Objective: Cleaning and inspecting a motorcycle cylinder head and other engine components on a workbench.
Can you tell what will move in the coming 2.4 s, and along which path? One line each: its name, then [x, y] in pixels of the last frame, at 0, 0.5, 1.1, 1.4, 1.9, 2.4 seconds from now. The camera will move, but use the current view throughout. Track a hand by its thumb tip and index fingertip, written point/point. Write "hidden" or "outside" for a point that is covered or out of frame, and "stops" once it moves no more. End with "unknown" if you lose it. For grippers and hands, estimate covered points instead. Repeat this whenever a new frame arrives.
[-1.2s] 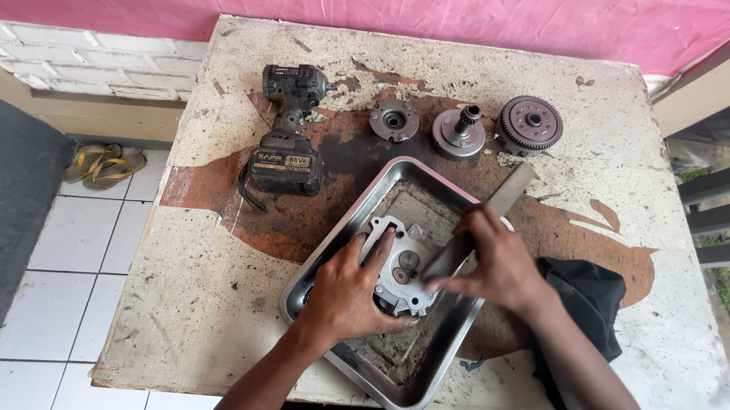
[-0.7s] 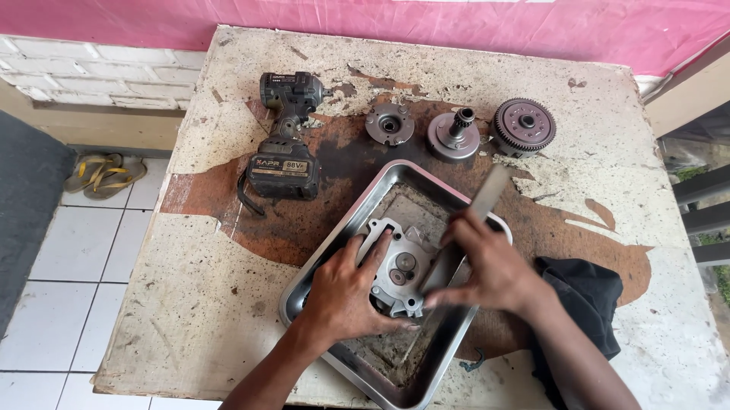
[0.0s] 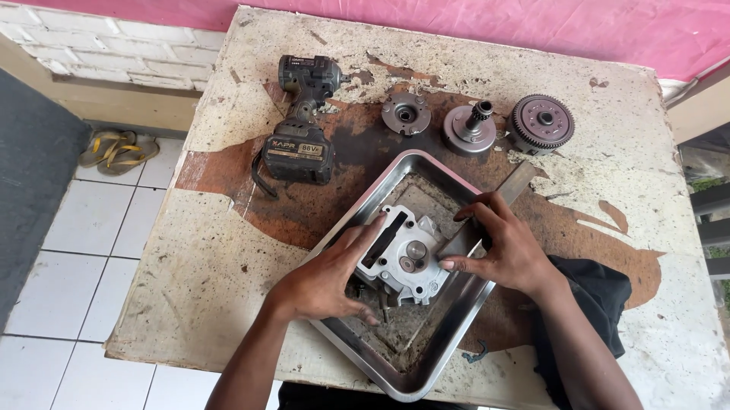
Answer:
left hand: [383, 326]/[385, 210] [367, 277]/[355, 236] [368, 310]/[371, 296] [394, 326]/[390, 301] [373, 301]/[372, 291] [398, 274]/[372, 210]
right hand: [441, 265]/[458, 220] [429, 279]/[442, 224] [428, 276]/[441, 224] [426, 279]/[438, 225] [431, 284]/[435, 226] [426, 288]/[431, 224]

